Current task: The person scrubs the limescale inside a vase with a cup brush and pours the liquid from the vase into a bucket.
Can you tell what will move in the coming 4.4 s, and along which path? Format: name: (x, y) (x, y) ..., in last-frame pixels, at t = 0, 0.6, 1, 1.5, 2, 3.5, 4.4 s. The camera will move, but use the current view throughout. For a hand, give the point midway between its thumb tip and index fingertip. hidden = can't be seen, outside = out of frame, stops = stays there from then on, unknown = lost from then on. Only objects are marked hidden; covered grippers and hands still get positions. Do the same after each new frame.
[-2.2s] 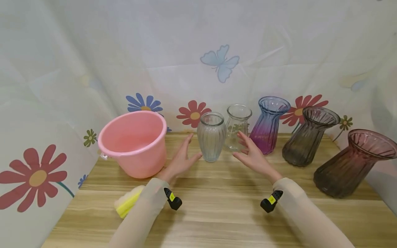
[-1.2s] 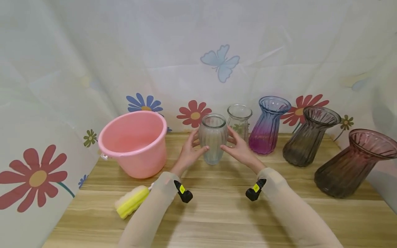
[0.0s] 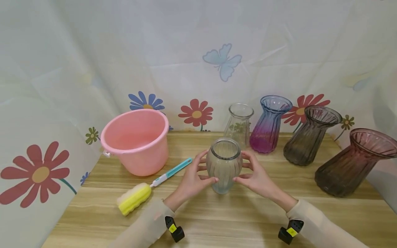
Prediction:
yellow sponge cup brush with teal handle: (153, 185) (153, 185) (153, 185) (142, 189) (153, 183) (175, 150) (171, 120)
left hand: (216, 162) (212, 166) (198, 158) (191, 163) (196, 158) (163, 110) (120, 104)
right hand: (238, 163) (239, 163) (237, 165) (232, 168) (231, 170) (230, 172) unknown

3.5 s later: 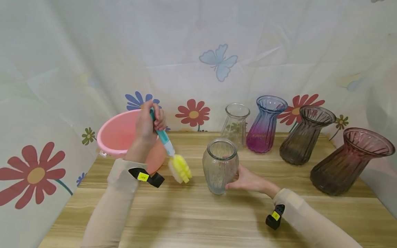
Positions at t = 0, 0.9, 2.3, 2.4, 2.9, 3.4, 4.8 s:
yellow sponge cup brush with teal handle: (170, 149) (166, 120) (217, 143) (218, 145) (217, 154) (216, 153) (211, 158)
left hand: (160, 110) (116, 104) (212, 107) (214, 109) (225, 125) (221, 119) (219, 115)

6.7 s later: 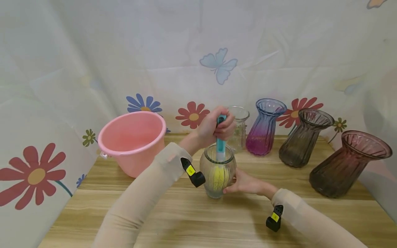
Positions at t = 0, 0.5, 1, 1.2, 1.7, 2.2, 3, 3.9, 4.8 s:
yellow sponge cup brush with teal handle: (221, 154) (219, 161) (219, 149) (221, 141) (221, 151) (218, 160) (217, 148) (219, 154) (216, 155)
left hand: (226, 120) (227, 130) (223, 109) (227, 99) (225, 116) (225, 128) (221, 110) (223, 120) (220, 120)

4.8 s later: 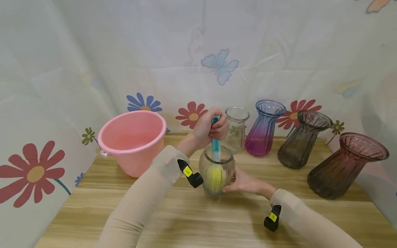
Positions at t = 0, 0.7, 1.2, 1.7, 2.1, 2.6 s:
yellow sponge cup brush with teal handle: (216, 155) (219, 146) (217, 159) (216, 159) (215, 154) (214, 133)
left hand: (221, 121) (222, 107) (222, 127) (221, 128) (219, 119) (207, 91)

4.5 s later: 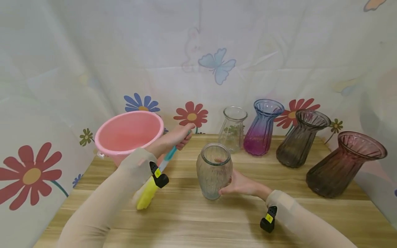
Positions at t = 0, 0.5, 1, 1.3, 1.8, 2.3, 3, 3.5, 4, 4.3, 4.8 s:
clear ribbed glass vase: (214, 172) (214, 172) (214, 172) (214, 171) (213, 171) (211, 169) (199, 133) (183, 113) (177, 104) stops
yellow sponge cup brush with teal handle: (162, 167) (163, 173) (157, 180) stops
left hand: (194, 132) (195, 143) (193, 156) (193, 157) (194, 150) (159, 134) (104, 131) (104, 134) (104, 134) (104, 134) (104, 128)
right hand: (219, 176) (219, 176) (218, 175) (217, 176) (217, 173) (216, 169) (209, 138) (192, 114) (180, 106) (178, 111) (190, 110)

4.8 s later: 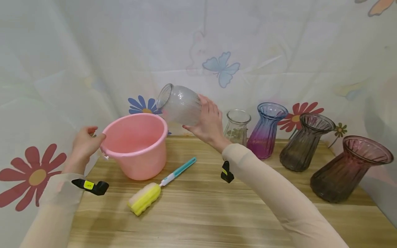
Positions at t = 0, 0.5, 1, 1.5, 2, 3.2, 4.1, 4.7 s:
clear ribbed glass vase: (183, 107) (193, 120) (202, 141) (210, 150) (211, 148) (202, 132) stops
left hand: (109, 130) (171, 122) (202, 142) (209, 150) (210, 148) (202, 134) (203, 156) (204, 162)
right hand: (194, 112) (201, 124) (209, 143) (216, 151) (219, 148) (237, 156) (244, 129) (240, 126)

